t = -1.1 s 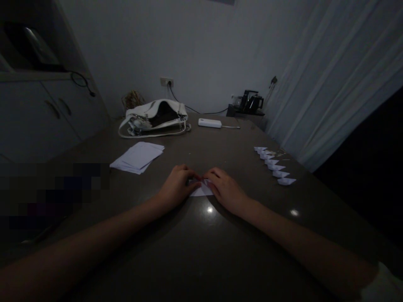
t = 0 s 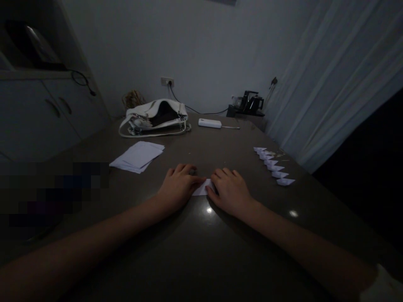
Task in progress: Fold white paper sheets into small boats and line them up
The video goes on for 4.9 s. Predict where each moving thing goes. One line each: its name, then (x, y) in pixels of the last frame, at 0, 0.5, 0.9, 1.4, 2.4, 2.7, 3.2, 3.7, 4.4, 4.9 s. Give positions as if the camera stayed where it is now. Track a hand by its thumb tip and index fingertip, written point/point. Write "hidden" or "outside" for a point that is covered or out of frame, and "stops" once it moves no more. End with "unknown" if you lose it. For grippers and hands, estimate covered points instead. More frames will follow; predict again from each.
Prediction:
folded white paper sheet: (203, 189) (202, 187) (204, 187) (218, 196) (218, 195) (218, 194) (221, 199) (219, 195) (218, 190) (218, 190)
left hand: (201, 183)/(206, 181) (196, 184)/(192, 187) (196, 185)/(193, 187) (215, 209)/(213, 208) (215, 208)/(213, 207) (215, 208)/(211, 208) (213, 207)/(213, 206) (211, 209)/(209, 210) (214, 202)/(207, 203) (213, 202)/(213, 193)
right hand: (207, 186)/(211, 182) (212, 184)/(213, 185) (212, 183)/(214, 185) (211, 185)/(210, 185) (209, 179)/(210, 180) (209, 178)/(209, 177) (210, 189)/(212, 189) (212, 194)/(215, 192) (215, 200)/(216, 194) (213, 183)/(210, 175)

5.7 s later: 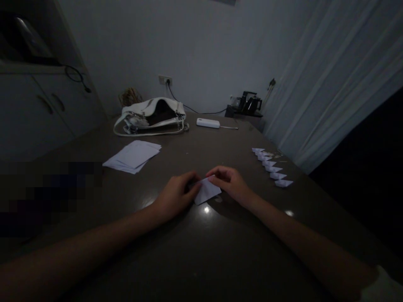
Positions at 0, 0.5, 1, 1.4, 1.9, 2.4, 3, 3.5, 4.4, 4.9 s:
folded white paper sheet: (207, 190) (204, 180) (200, 190) (205, 189) (207, 189) (207, 190) (204, 194) (198, 197) stops
left hand: (201, 184)/(202, 186) (197, 173)/(196, 176) (204, 181)/(204, 184) (206, 181)/(208, 184) (207, 183)/(207, 181) (207, 182)/(206, 183) (202, 182)/(203, 186) (196, 187)/(197, 189) (195, 187)/(195, 191) (195, 188)/(195, 192)
right hand: (207, 180)/(206, 178) (217, 170)/(210, 169) (203, 188)/(207, 186) (205, 181)/(210, 178) (205, 182)/(209, 179) (205, 182)/(208, 182) (204, 182)/(206, 184) (204, 190)/(203, 192) (206, 196)/(205, 192) (199, 218)/(199, 206)

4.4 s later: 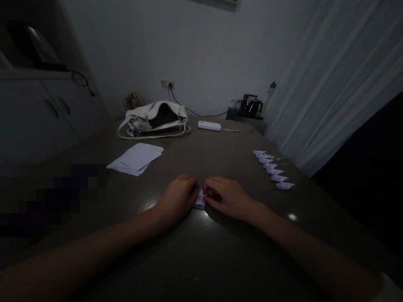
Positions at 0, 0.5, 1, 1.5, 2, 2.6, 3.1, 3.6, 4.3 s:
right hand: (207, 198)/(206, 195) (201, 220)/(201, 208) (207, 197)/(207, 198) (211, 187)/(210, 187) (210, 189)/(211, 189) (208, 202)/(211, 204) (206, 204)/(205, 204) (209, 191)/(210, 192) (207, 206)/(208, 207)

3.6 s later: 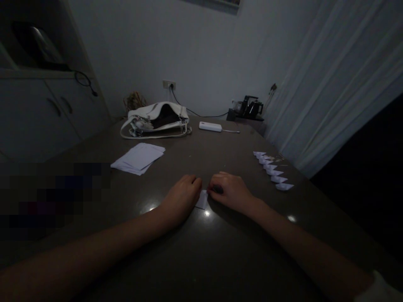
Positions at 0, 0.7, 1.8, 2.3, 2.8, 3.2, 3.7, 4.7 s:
folded white paper sheet: (202, 200) (201, 199) (208, 195) stops
left hand: (198, 189)/(199, 192) (198, 188)/(199, 192) (209, 184)/(208, 184) (209, 186)/(210, 185) (210, 185)/(211, 184) (208, 193)/(211, 185) (199, 189)/(201, 185) (199, 194)/(206, 196)
right hand: (210, 191)/(211, 191) (208, 205)/(209, 206) (208, 185)/(208, 186) (208, 183)/(210, 187) (213, 183)/(214, 191) (206, 191)/(213, 190) (216, 191)/(212, 187) (214, 189)/(209, 189)

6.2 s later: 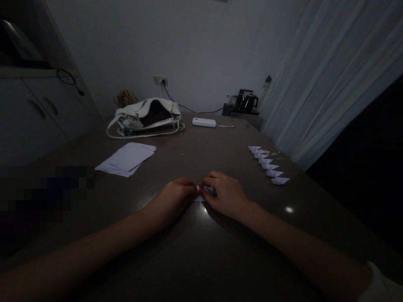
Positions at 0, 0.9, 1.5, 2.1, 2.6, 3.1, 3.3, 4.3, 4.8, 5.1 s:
left hand: (193, 194)/(200, 197) (197, 185)/(194, 183) (191, 189)/(189, 190) (193, 194)/(199, 193) (200, 204)/(204, 201) (200, 205)/(201, 200) (200, 206)/(201, 201) (200, 204)/(202, 199) (192, 195)/(200, 191) (194, 196)/(199, 192)
right hand: (202, 188)/(203, 189) (201, 191)/(205, 182) (203, 191)/(206, 183) (202, 189)/(207, 181) (205, 187)/(209, 183) (208, 194)/(205, 194) (209, 198)/(206, 197) stops

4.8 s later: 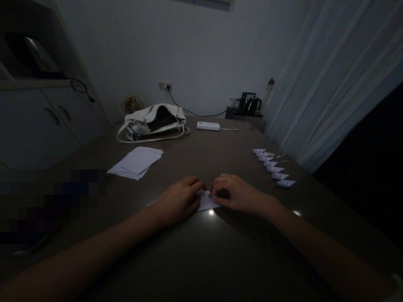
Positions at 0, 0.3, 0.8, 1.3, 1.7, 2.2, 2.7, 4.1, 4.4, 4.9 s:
left hand: (199, 197)/(206, 193) (201, 198)/(205, 194) (201, 198)/(208, 195) (202, 198)/(207, 195) (203, 199)/(208, 197) (202, 203)/(209, 201) (198, 203)/(209, 203) (197, 204)/(209, 205) (198, 203)/(211, 203) (202, 198)/(200, 197)
right hand: (215, 199)/(212, 199) (214, 200)/(212, 198) (215, 200)/(211, 201) (214, 200)/(212, 200) (214, 200)/(212, 200) (217, 198)/(213, 199) (218, 197)/(213, 195) (224, 198)/(229, 196) (214, 197)/(211, 199) (215, 207)/(212, 205)

